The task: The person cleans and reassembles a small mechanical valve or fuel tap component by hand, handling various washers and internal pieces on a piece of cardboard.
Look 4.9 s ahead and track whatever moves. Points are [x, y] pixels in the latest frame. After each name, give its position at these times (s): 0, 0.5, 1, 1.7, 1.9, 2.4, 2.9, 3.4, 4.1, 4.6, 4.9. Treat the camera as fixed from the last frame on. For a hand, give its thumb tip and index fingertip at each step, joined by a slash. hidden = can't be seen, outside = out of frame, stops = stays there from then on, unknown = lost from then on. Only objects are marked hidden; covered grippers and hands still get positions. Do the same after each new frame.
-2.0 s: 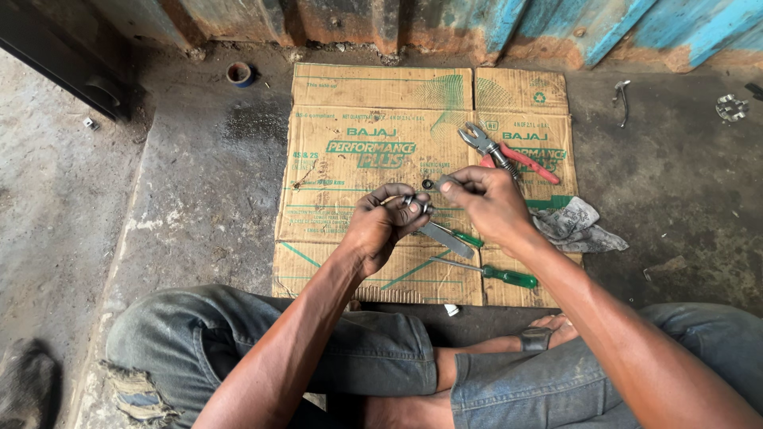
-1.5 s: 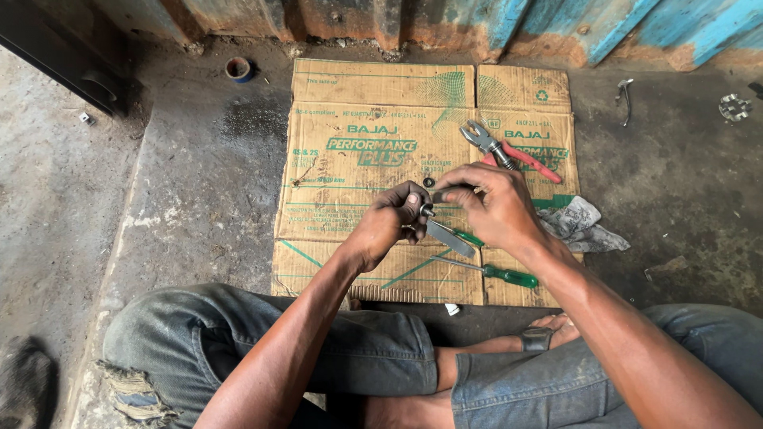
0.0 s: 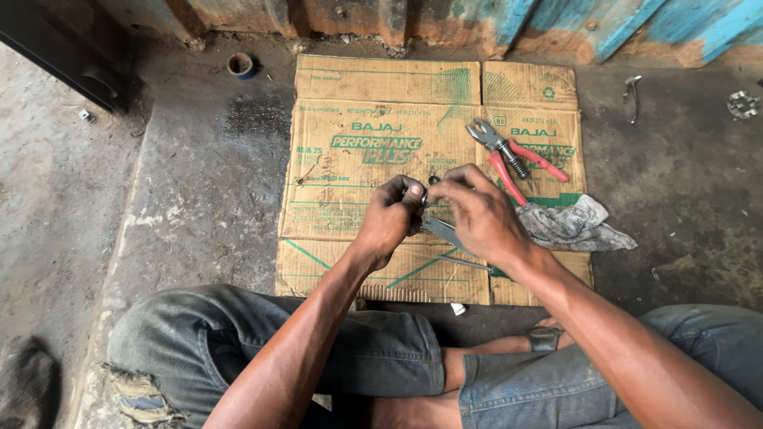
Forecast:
small metal valve stem: [421, 198] [416, 197] [426, 199] [423, 199] [421, 198] [425, 197] [436, 203] [423, 197] [425, 201] [422, 196] [422, 195]
small dark piece of sandpaper: [434, 199] [430, 205] [454, 181] [437, 201] [434, 205] [431, 217] [464, 180] [433, 211] [440, 196] stops
right hand: [452, 199]/[431, 195] [452, 200]/[426, 205] [471, 185]/[450, 178] [460, 195]/[434, 193] [451, 203]/[426, 200] [452, 215]/[426, 216] [489, 175]/[460, 170] [449, 208]/[430, 211] [470, 191]/[441, 192] [435, 204]/[436, 192] [434, 212]/[437, 194]

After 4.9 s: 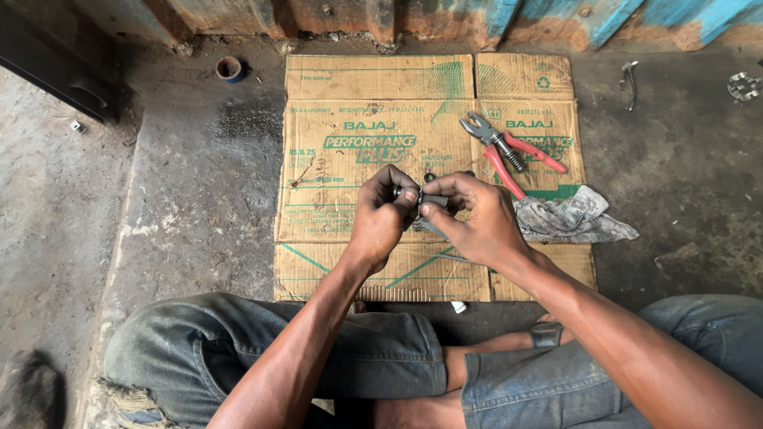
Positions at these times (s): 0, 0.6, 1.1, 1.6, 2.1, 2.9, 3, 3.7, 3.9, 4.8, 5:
small metal valve stem: [414, 195] [427, 199] [423, 201] [421, 218] [411, 215] [421, 205] [425, 206] [430, 217] [429, 219] [429, 218] [415, 228]
small dark piece of sandpaper: [434, 200] [444, 209] [432, 217] [436, 223] [424, 224] [431, 219] [434, 220] [441, 231] [441, 234] [441, 231] [426, 227]
left hand: [416, 189]/[413, 192] [427, 195]/[420, 200] [416, 200]/[419, 200] [418, 209]/[411, 235] [415, 200]/[419, 212] [418, 197]/[418, 203] [421, 206]/[424, 204] [425, 223]/[421, 213] [411, 234]/[416, 217] [415, 236]/[417, 220] [418, 218]/[414, 232]
right hand: [427, 212]/[429, 194] [445, 199]/[449, 193] [442, 205]/[437, 205] [436, 232]/[435, 233] [426, 229]/[428, 229] [433, 208]/[434, 205] [436, 205]/[434, 204] [440, 218]/[441, 220] [440, 222]/[441, 220] [437, 221]/[443, 216] [445, 223]/[442, 225]

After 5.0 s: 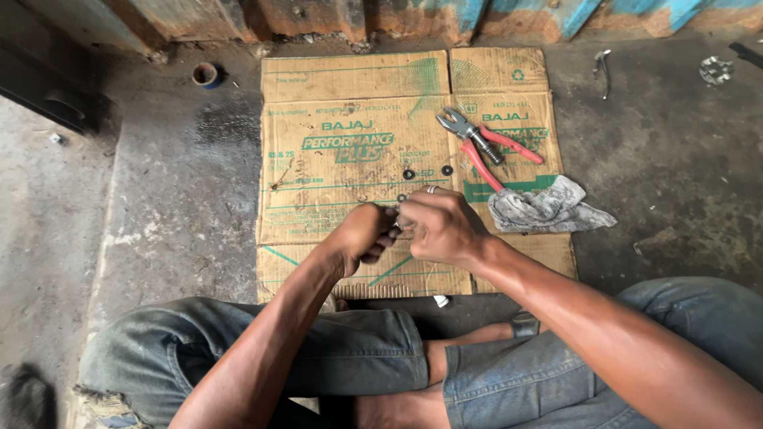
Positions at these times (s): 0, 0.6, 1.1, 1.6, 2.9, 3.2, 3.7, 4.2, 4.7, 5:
small metal valve stem: [395, 224] [409, 216] [401, 223] [413, 205] [407, 217] [407, 212] [413, 213] [404, 218] [393, 226] [411, 210]
small dark piece of sandpaper: [404, 223] [426, 229] [410, 225] [426, 225] [421, 234] [422, 231] [425, 230] [415, 222] [421, 225] [424, 227]
left hand: [398, 214]/[395, 229] [396, 218]/[398, 216] [407, 230]/[405, 241] [396, 225]/[398, 218] [396, 237]/[397, 230] [395, 228]/[397, 221] [397, 223]/[397, 217] [396, 217]/[395, 218] [394, 218]/[399, 233] [401, 223]/[401, 219]
right hand: [423, 218]/[420, 220] [423, 218]/[428, 218] [428, 234]/[422, 237] [425, 217]/[415, 198] [423, 222]/[415, 209] [414, 214]/[423, 203] [424, 217]/[432, 208] [421, 221]/[423, 223] [422, 230]/[420, 236] [420, 216]/[426, 213]

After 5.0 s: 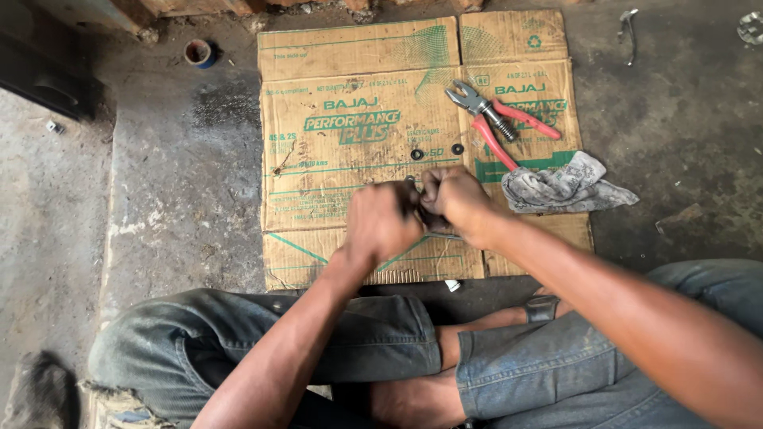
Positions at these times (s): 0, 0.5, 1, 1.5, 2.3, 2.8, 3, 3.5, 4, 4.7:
small metal valve stem: [416, 198] [408, 190] [407, 199] [415, 199] [410, 192] [393, 182] [391, 172] [393, 172] [389, 190] [396, 182]
small dark piece of sandpaper: [430, 216] [419, 200] [424, 206] [429, 212] [420, 210] [446, 178] [454, 172] [427, 183] [411, 185] [405, 174]
left hand: [406, 212]/[406, 207] [403, 194]/[407, 197] [405, 205]/[402, 215] [410, 204]/[408, 197] [408, 203]/[404, 199] [393, 183]/[396, 183] [391, 175]/[392, 174] [381, 162]/[388, 168] [366, 151]/[366, 167] [369, 136]/[379, 162]
right hand: [426, 204]/[432, 201] [428, 195]/[426, 206] [428, 220]/[418, 222] [433, 199]/[428, 190] [428, 202]/[428, 199] [441, 161]/[439, 154] [453, 153]/[448, 149] [428, 201]/[417, 172] [420, 186]/[411, 176] [425, 186]/[399, 185]

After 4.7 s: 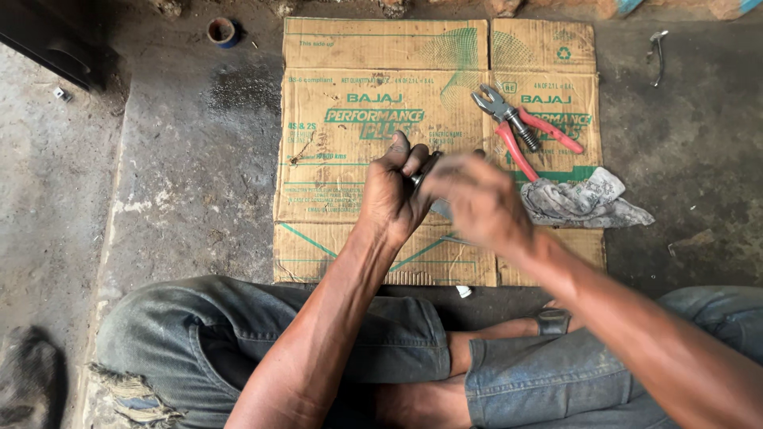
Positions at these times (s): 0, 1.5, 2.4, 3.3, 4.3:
small dark piece of sandpaper: [430, 173] [441, 169] [426, 185] [431, 200] [424, 187]
left hand: [394, 131]/[403, 158] [419, 139]/[416, 155] [384, 124]/[383, 168] [422, 143]/[400, 161] [414, 149]/[397, 166]
right hand: [449, 186]/[424, 183] [463, 174]/[440, 178] [450, 186]/[428, 189] [455, 197]/[431, 200] [452, 194]/[424, 196]

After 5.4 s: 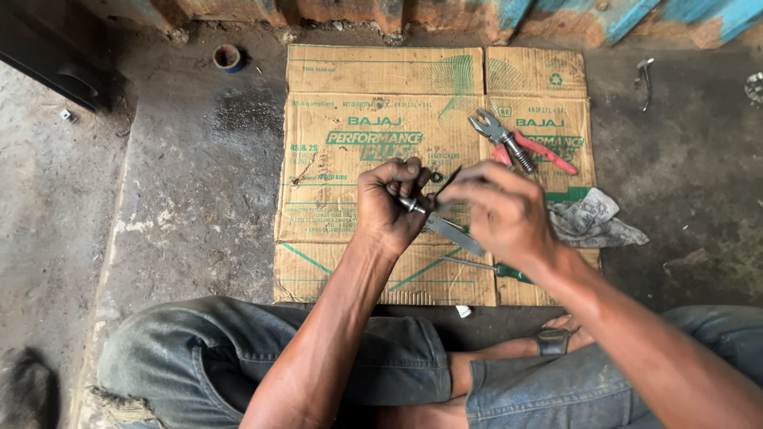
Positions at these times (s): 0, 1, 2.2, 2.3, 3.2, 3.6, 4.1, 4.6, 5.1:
small metal valve stem: [412, 205] [411, 200] [413, 205] [412, 205] [415, 205] [410, 205] [428, 199] [449, 193] [438, 195]
small dark piece of sandpaper: [447, 182] [435, 201] [427, 221] [428, 227] [452, 183] [449, 231] [448, 209] [472, 193] [454, 214]
left hand: [410, 170]/[389, 187] [408, 166]/[388, 183] [413, 176]/[391, 189] [414, 176]/[393, 189] [412, 172]/[389, 188] [402, 152]/[389, 184] [385, 148]/[419, 176] [443, 182]/[445, 199] [435, 196]/[433, 201]
right hand: [475, 192]/[445, 194] [444, 208]/[436, 193] [457, 213]/[429, 211] [455, 220]/[427, 218] [482, 177]/[449, 178] [429, 233]/[424, 215] [433, 219]/[434, 200] [460, 206]/[463, 188] [463, 200]/[454, 195]

